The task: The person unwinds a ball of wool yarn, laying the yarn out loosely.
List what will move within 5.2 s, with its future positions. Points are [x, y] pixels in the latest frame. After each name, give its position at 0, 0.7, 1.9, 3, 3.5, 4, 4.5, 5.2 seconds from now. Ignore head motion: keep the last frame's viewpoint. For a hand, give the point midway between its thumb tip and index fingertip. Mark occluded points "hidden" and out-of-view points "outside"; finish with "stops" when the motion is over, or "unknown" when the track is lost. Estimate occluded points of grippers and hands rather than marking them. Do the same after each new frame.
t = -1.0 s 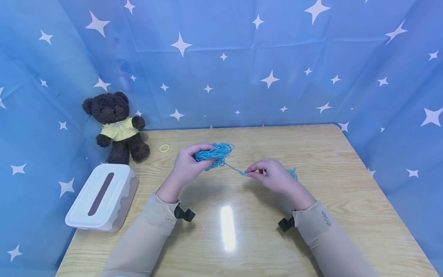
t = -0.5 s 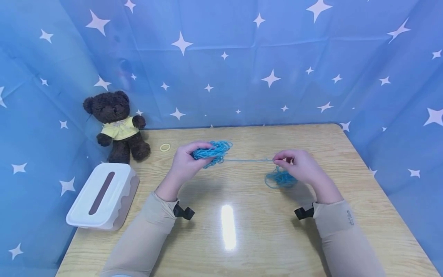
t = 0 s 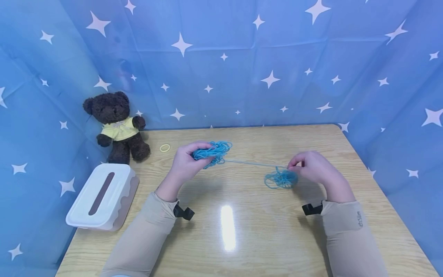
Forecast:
blue ball of yarn: [212, 153] [211, 152] [213, 154] [214, 155] [215, 156] [217, 158] [219, 159] [215, 157]
left hand: [219, 153] [217, 152] [220, 155] [220, 155] stops
right hand: [295, 168] [308, 176] [256, 164] [301, 165] [305, 173] [278, 158] [243, 164] [289, 150]

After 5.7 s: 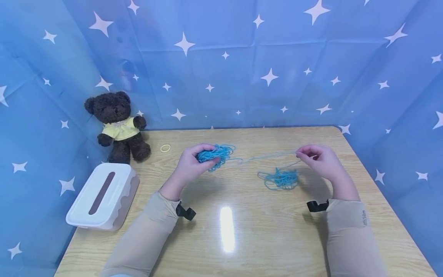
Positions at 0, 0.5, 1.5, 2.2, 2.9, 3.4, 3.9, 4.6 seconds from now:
right hand: [303, 154] [300, 170] [243, 166] [278, 159] [299, 161] [309, 168] [307, 171] [241, 169]

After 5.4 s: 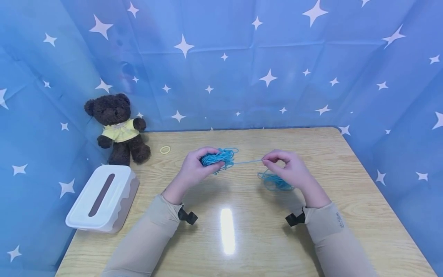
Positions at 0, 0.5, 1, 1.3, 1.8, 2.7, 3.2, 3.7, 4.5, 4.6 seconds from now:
right hand: [269, 162] [293, 158] [309, 160] [314, 167] [299, 170] [246, 169] [273, 161] [289, 157] [304, 169] [305, 171]

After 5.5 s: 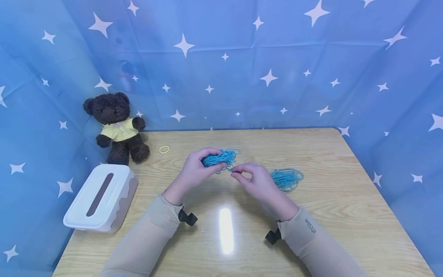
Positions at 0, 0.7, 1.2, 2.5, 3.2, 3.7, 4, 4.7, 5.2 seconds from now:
right hand: [237, 172] [268, 160] [288, 156] [306, 172] [235, 178] [257, 171] [272, 165] [305, 158] [312, 166]

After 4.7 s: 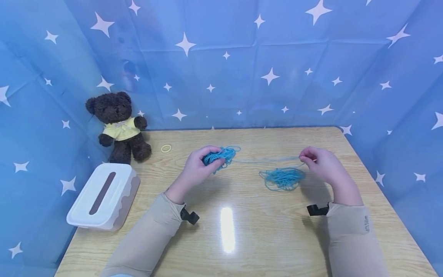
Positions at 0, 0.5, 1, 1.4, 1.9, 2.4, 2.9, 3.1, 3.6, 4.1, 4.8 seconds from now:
right hand: [306, 157] [313, 165] [308, 171] [251, 163] [243, 168] [260, 160] [279, 149] [283, 149] [305, 156] [315, 161] [274, 161]

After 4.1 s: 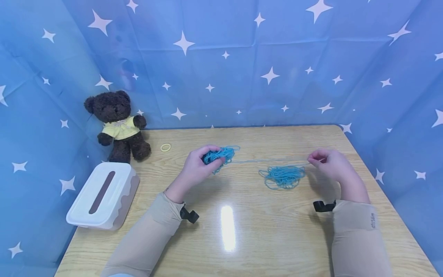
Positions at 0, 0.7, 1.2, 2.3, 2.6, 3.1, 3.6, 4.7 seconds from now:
right hand: [314, 160] [274, 160] [238, 173] [295, 147] [302, 150] [315, 153] [317, 162] [243, 168]

